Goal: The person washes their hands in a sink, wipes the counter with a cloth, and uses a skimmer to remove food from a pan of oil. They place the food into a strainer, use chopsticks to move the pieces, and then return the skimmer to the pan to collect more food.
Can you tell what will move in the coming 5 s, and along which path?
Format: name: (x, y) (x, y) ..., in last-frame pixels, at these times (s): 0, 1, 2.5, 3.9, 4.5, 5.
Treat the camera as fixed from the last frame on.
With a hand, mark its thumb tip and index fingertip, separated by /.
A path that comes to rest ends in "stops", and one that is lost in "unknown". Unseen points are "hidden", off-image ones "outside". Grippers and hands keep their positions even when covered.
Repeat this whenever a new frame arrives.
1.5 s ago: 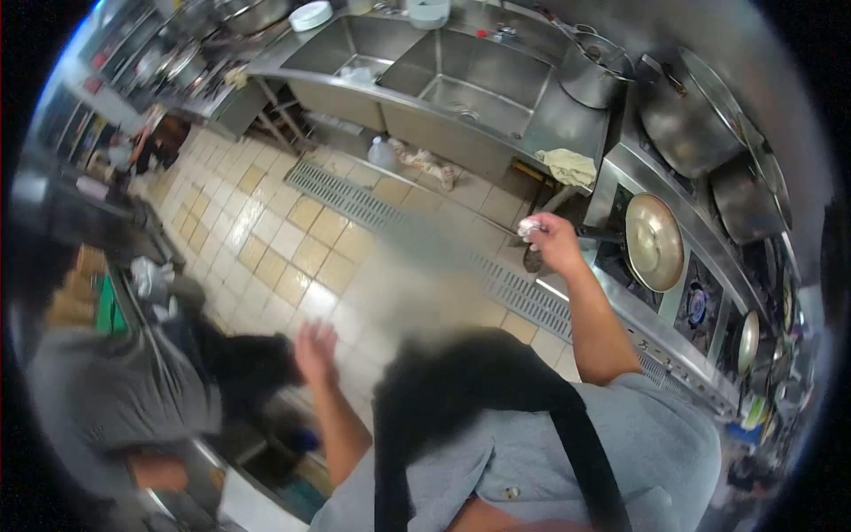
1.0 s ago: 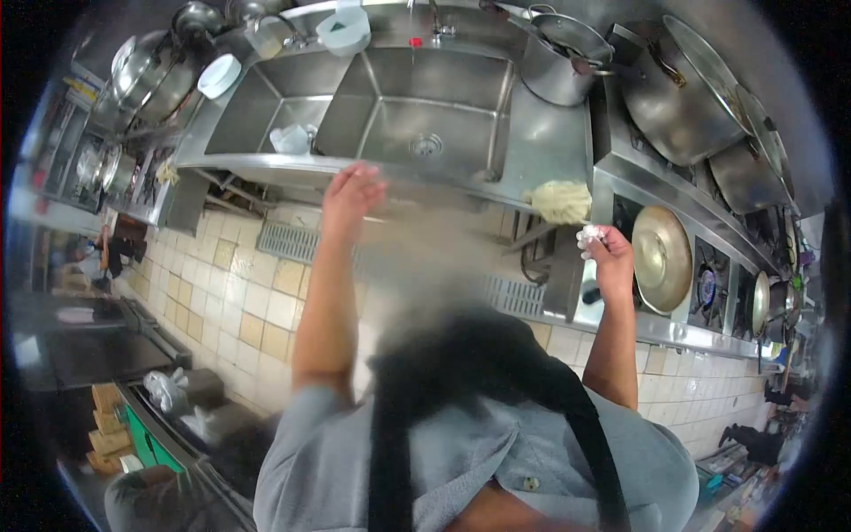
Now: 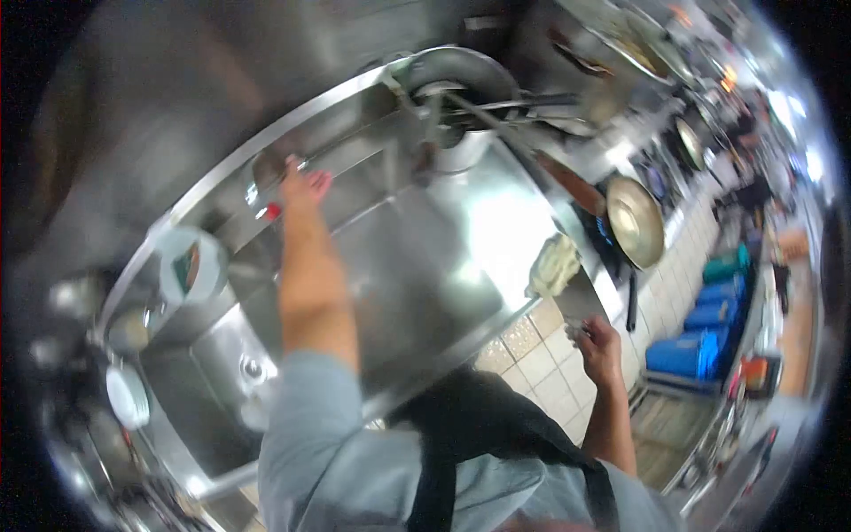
pale yellow cloth: (553, 266) (553, 266) (553, 266) (553, 247) stops
left hand: (292, 153)/(306, 164) (283, 229)/(295, 226) (295, 235)/(292, 242) (292, 196)/(294, 191) (287, 164)/(295, 159) (289, 155)/(302, 158)
right hand: (577, 330)/(575, 326) (290, 241)/(289, 237) (301, 246)/(300, 244) (546, 265)/(544, 246) (531, 273)/(543, 243) (527, 274)/(543, 241)

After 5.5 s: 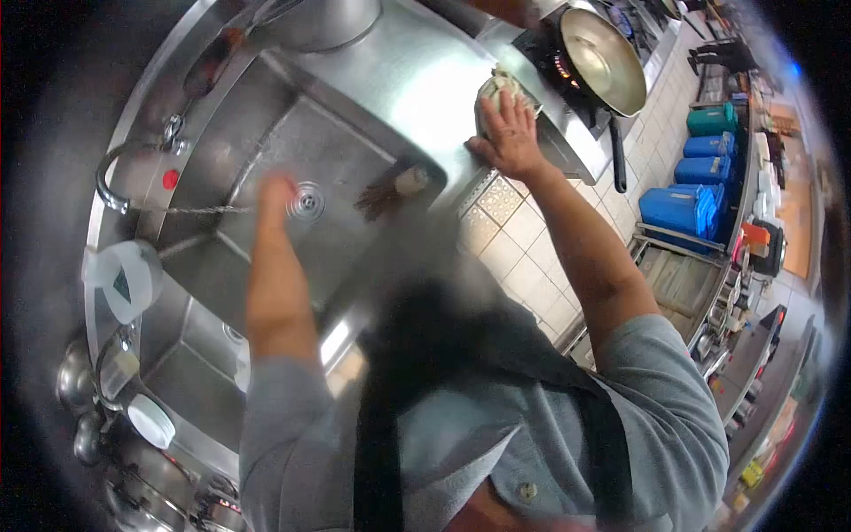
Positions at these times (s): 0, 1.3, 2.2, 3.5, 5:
left hand: (297, 178)/(295, 187) (514, 114)/(495, 74) (527, 205)/(506, 182) (612, 136)/(609, 132) (657, 102)/(654, 104)
right hand: (473, 136)/(487, 92) (559, 341)/(557, 347) (651, 268)/(648, 265) (689, 215)/(689, 216) (716, 19)/(711, 12)

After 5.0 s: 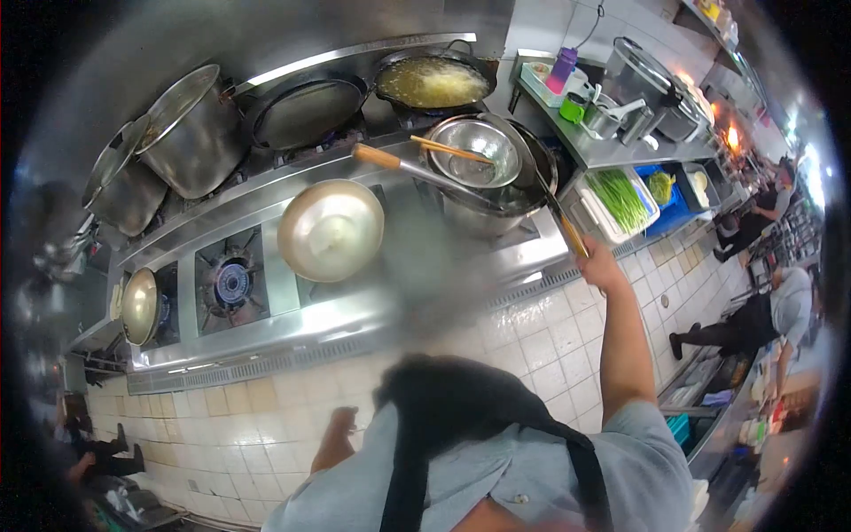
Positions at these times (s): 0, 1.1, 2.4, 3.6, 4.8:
mesh skimmer with wooden handle: (548, 197) (499, 80) (475, 88) (498, 65) (454, 73)
left hand: (357, 407)/(357, 408) (420, 413)/(423, 414) (397, 401)/(397, 402) (399, 401)/(398, 398) (405, 406)/(404, 406)
right hand: (580, 256)/(577, 238) (520, 110)/(518, 110) (497, 120)/(493, 119) (519, 120)/(516, 103) (469, 94)/(467, 97)

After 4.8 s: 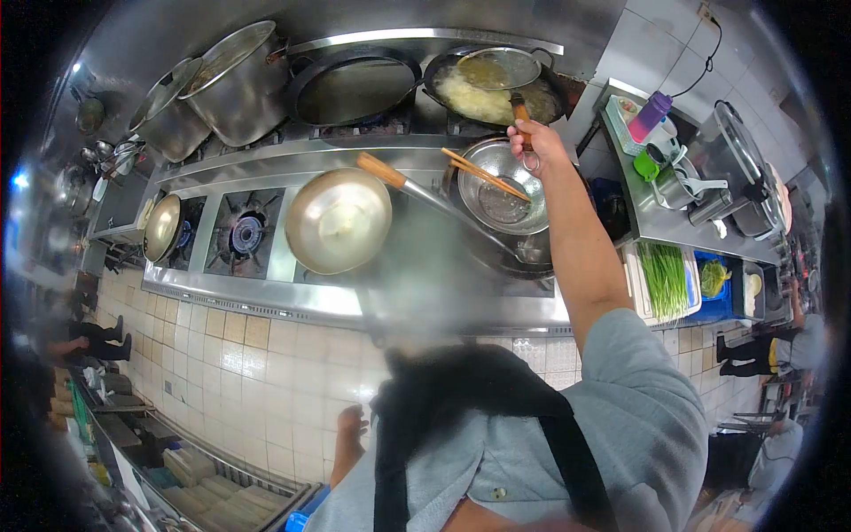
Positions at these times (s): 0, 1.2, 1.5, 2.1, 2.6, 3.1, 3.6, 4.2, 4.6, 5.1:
mesh skimmer with wooden handle: (512, 88) (555, 107) (529, 119) (532, 110) (549, 92) (565, 93) (600, 136) (595, 215) (593, 111) (528, 120)
left hand: (360, 402)/(361, 401) (360, 392)/(361, 391) (361, 396)/(361, 395) (360, 398)/(360, 397) (361, 397)/(362, 396) (363, 393)/(364, 391) (358, 392)/(362, 390) (361, 360)/(359, 356) (364, 391)/(359, 386) (366, 403)/(364, 401)
right hand: (520, 118)/(517, 121) (563, 161)/(561, 157) (550, 159)/(546, 158) (551, 162)/(548, 158) (558, 166)/(559, 144) (577, 160)/(574, 146) (627, 264)/(634, 230) (633, 338)/(641, 299) (619, 221)/(627, 189) (547, 154)/(546, 152)

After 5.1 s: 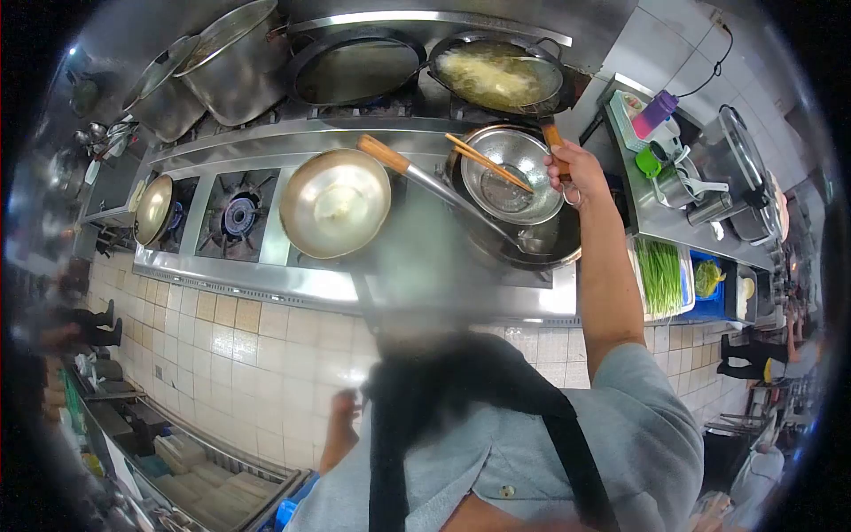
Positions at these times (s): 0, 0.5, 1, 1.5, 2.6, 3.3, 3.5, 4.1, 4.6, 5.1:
pale yellow cloth: hidden hidden hidden hidden (138, 195) (138, 195) (138, 195) (138, 195) (138, 195) (125, 183)
mesh skimmer with wooden handle: (540, 109) (511, 105) (515, 104) (521, 115) stops
left hand: (358, 391)/(356, 388) (351, 385)/(352, 382) (351, 388)/(353, 386) (349, 396)/(344, 385) (332, 434)/(332, 432) (270, 445)/(272, 442) (269, 446)/(266, 439) (135, 336)/(138, 334) (132, 202)/(130, 194) (117, 179)/(122, 181)
right hand: (556, 145)/(554, 142) (529, 136)/(528, 138) (531, 134)/(530, 136) (544, 140)/(528, 139) (493, 297)/(497, 274) (230, 320)/(232, 304) (212, 299)/(216, 287) (152, 264)/(155, 257) (177, 296)/(188, 292) (217, 394)/(226, 398)

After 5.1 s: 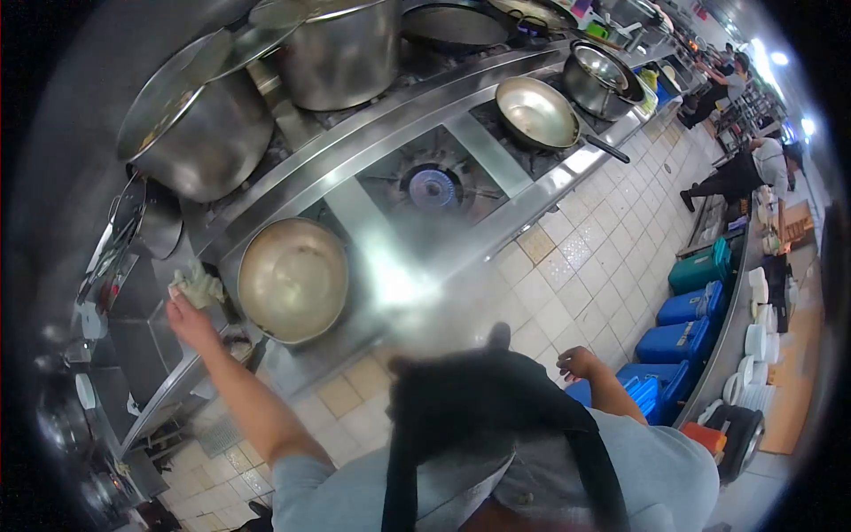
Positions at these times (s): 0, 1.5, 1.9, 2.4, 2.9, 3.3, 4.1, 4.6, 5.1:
pale yellow cloth: (198, 286) (521, 39) (511, 45) (509, 46) (538, 73) (597, 127) (661, 122) (655, 100) (616, 69)
large steel pot with strainer and utensils: (601, 80) (601, 80) (601, 80) (601, 80) (601, 80) (601, 80) (601, 80) (609, 81) (618, 107)
left hand: (178, 288)/(188, 288) (490, 276)/(487, 276) (555, 355)/(553, 357) (553, 345)/(552, 348) (557, 341)/(553, 343) (538, 299)/(533, 301) (636, 122)/(624, 115) (629, 107)/(627, 109) (630, 138)/(634, 142)
right hand: (558, 360)/(559, 358) (525, 42)/(522, 31) (495, 38)/(492, 24) (497, 43)/(493, 35) (545, 65)/(539, 61) (608, 119)/(602, 111) (668, 111)/(664, 106) (662, 88)/(658, 84) (621, 55)/(615, 54)

